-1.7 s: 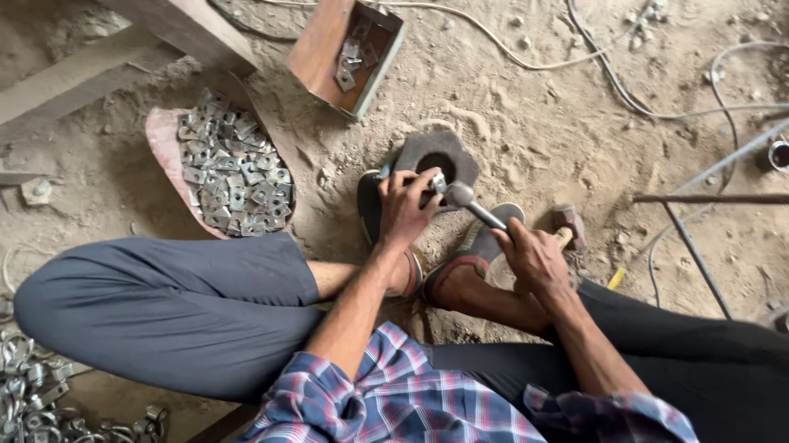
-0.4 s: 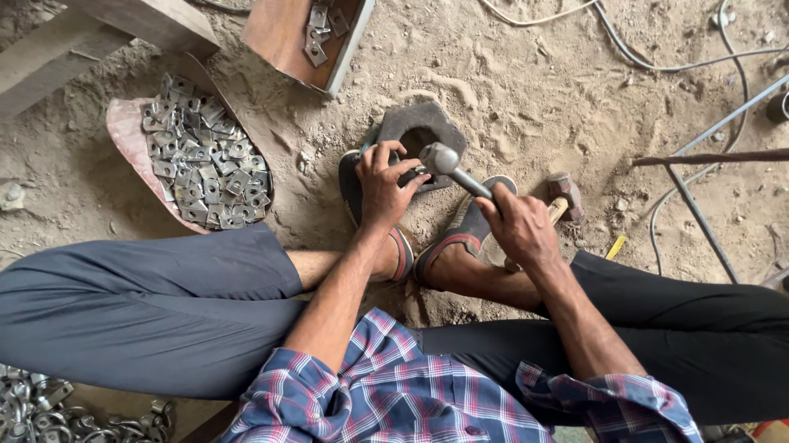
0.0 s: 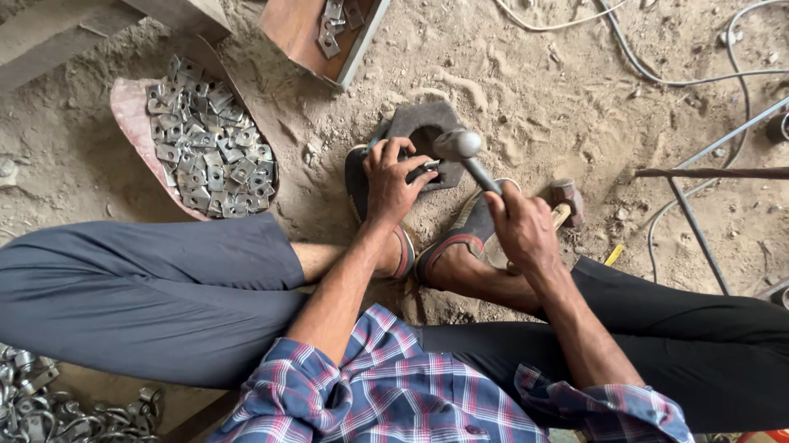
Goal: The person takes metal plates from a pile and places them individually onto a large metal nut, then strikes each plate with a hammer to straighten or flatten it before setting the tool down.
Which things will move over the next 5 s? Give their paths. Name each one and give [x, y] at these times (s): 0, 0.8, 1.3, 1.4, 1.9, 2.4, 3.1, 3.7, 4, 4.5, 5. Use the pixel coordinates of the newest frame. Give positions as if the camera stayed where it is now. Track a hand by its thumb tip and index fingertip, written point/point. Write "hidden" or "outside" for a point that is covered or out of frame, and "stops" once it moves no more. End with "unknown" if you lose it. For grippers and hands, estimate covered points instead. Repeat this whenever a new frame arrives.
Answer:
steel hammer with dark handle: [483, 180] [484, 189] [486, 186] [496, 184] [478, 195] [473, 188] [508, 202] [476, 185] [547, 171] [509, 158] [491, 175]
left hand: [435, 179]/[428, 165] [435, 201]/[430, 164] [432, 199]/[430, 167] [432, 200]/[430, 167] [431, 199]/[428, 168] [428, 194]/[424, 165] [430, 197]/[426, 167] [430, 194]/[422, 165] [431, 192]/[423, 162] [440, 201]/[423, 151] [568, 363]/[563, 324]
right hand: [488, 194]/[498, 208] [492, 201]/[503, 220] [491, 196]/[504, 211] [492, 200]/[503, 206] [485, 203]/[499, 212] [480, 203]/[498, 209] [495, 203]/[507, 203] [493, 193]/[502, 199] [528, 181]/[532, 181] [511, 176]/[519, 178] [501, 143]/[495, 164]

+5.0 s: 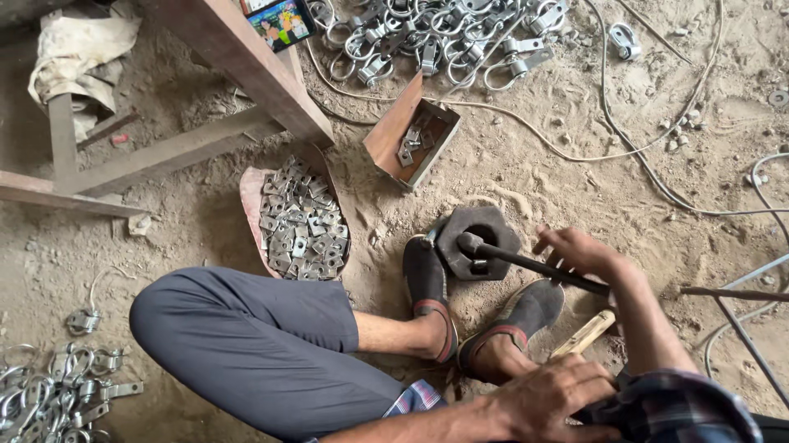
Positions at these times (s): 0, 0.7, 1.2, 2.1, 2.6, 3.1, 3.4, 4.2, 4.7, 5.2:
left hand: [613, 438]/[606, 397] [657, 368]/[636, 354] [685, 371]/[668, 351] [717, 429]/[748, 395] [649, 400]/[712, 347] [684, 393]/[785, 377] outside unknown
right hand: [544, 235]/[540, 254] [729, 219]/[680, 199] [715, 215]/[670, 201] [752, 238]/[711, 227] [717, 219]/[686, 208] [747, 205]/[731, 198] [733, 180]/[723, 182] [742, 151]/[754, 140] [451, 362]/[430, 305] [395, 416]/[355, 414]

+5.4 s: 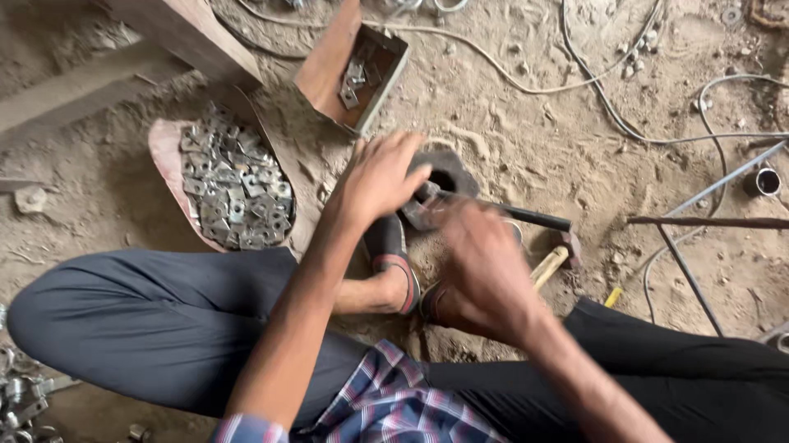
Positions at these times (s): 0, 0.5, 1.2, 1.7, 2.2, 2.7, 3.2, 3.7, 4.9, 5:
steel hammer with dark handle: [496, 209] [482, 201] [488, 234] [484, 244] [484, 231] [498, 228] [491, 225] [486, 232] [535, 198] [528, 199]
small metal plate with hole: [436, 218] [436, 218] [429, 223] [435, 226] [436, 218] [436, 216] [440, 217] [445, 220] [427, 163] [433, 165]
left hand: [425, 171]/[418, 138] [425, 254]/[413, 221] [433, 239]/[434, 213] [430, 249]/[431, 205] [424, 243]/[431, 213] [425, 241]/[428, 212] [431, 239]/[435, 211] [435, 244]/[439, 215] [435, 170]/[431, 160] [437, 173]/[433, 160]
right hand: [442, 275]/[438, 227] [487, 218]/[504, 223] [502, 245]/[511, 246] [494, 253]/[491, 238] [489, 242]/[504, 245] [490, 233]/[502, 237] [495, 228]/[504, 227] [491, 237]/[505, 229] [541, 210]/[542, 223] [536, 213]/[535, 217]

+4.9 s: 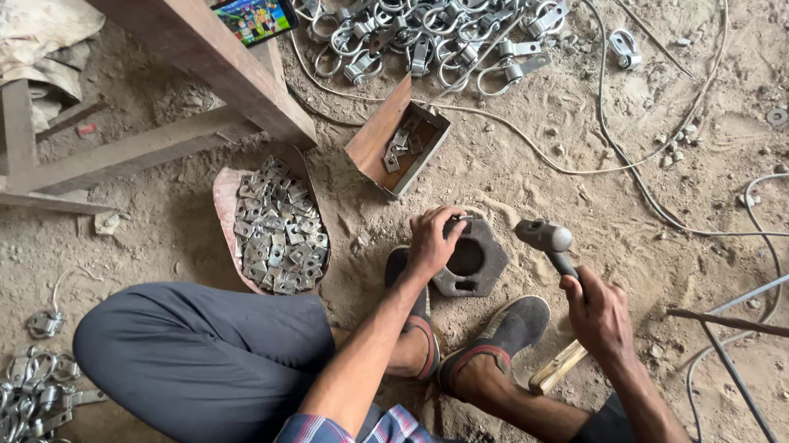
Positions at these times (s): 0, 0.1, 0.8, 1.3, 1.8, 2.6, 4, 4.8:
steel hammer with dark handle: [562, 266] [555, 266] [530, 214] [517, 195] [512, 216] [509, 221] [513, 213] [510, 207]
small metal plate with hole: [457, 219] [463, 221] [475, 226] [475, 229] stops
left hand: [464, 225]/[462, 215] [466, 227]/[464, 215] [472, 255]/[469, 221] [473, 253]/[470, 222] [472, 255]/[467, 225] [476, 253]/[470, 221] [477, 254]/[474, 224] [479, 256]/[475, 227]
right hand: [568, 278]/[568, 291] [563, 281]/[561, 284] [532, 230]/[521, 204] [521, 212]/[507, 188] [523, 221]/[514, 207] [515, 224]/[501, 194] stops

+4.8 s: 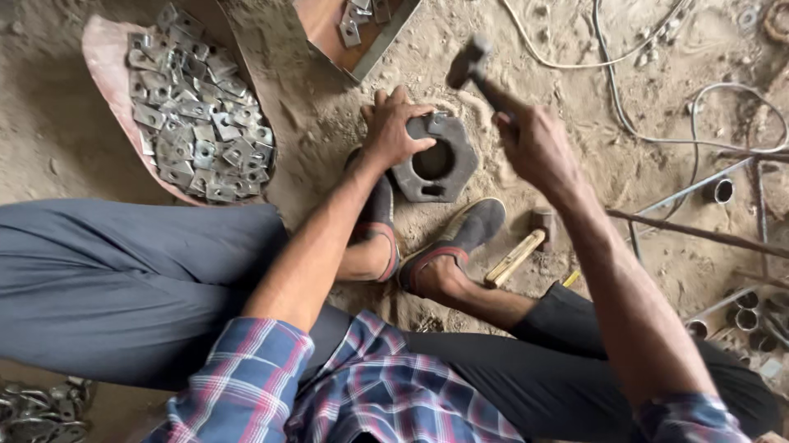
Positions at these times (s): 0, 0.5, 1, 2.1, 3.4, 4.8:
steel hammer with dark handle: [496, 95] [516, 79] [560, 52] [675, 17] [502, 90] [565, 131]
left hand: [434, 150]/[433, 114] [434, 151]/[432, 114] [432, 155]/[436, 115] [427, 166]/[439, 112] [428, 159]/[433, 107] [431, 152]/[431, 109]
right hand: [503, 118]/[492, 79] [515, 113]/[514, 85] [551, 86]/[558, 42] [634, 66]/[682, 2] [510, 96]/[509, 54] [549, 155]/[563, 110]

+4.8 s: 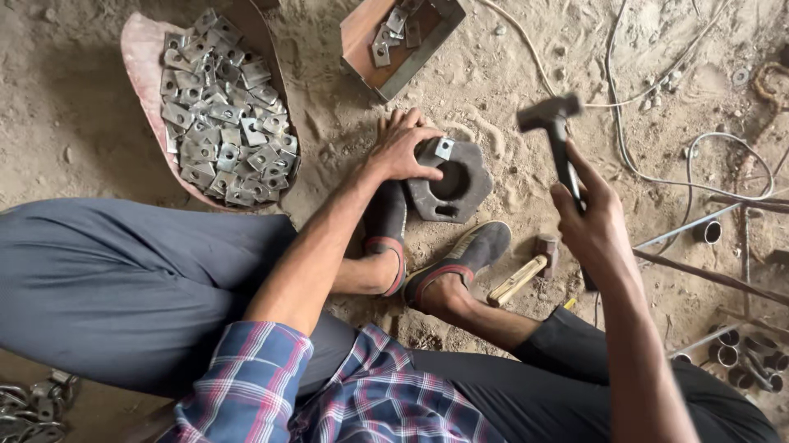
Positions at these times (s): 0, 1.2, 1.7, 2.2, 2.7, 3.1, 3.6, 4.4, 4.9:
steel hammer with dark handle: [566, 170] [536, 248] [531, 247] [525, 255] [531, 257] [536, 255] [511, 236] [498, 191] [523, 220]
small metal plate with hole: [444, 149] [444, 214] [444, 214] [432, 217] [440, 141] [438, 150] [434, 146] [434, 149] [445, 149]
left hand: [435, 176]/[438, 137] [434, 197]/[445, 171] [240, 232]/[203, 162] [429, 197]/[429, 193] [440, 137]/[440, 130] [423, 142]/[446, 132] [421, 168]/[436, 128] [438, 172]/[434, 137] [456, 173]/[455, 145]
right hand: [551, 190]/[565, 151] [525, 260]/[546, 227] [521, 265]/[541, 232] [520, 269]/[535, 237] [523, 269]/[543, 239] [528, 268]/[547, 239] [509, 257]/[517, 226] [495, 215]/[505, 182] [506, 240]/[531, 208]

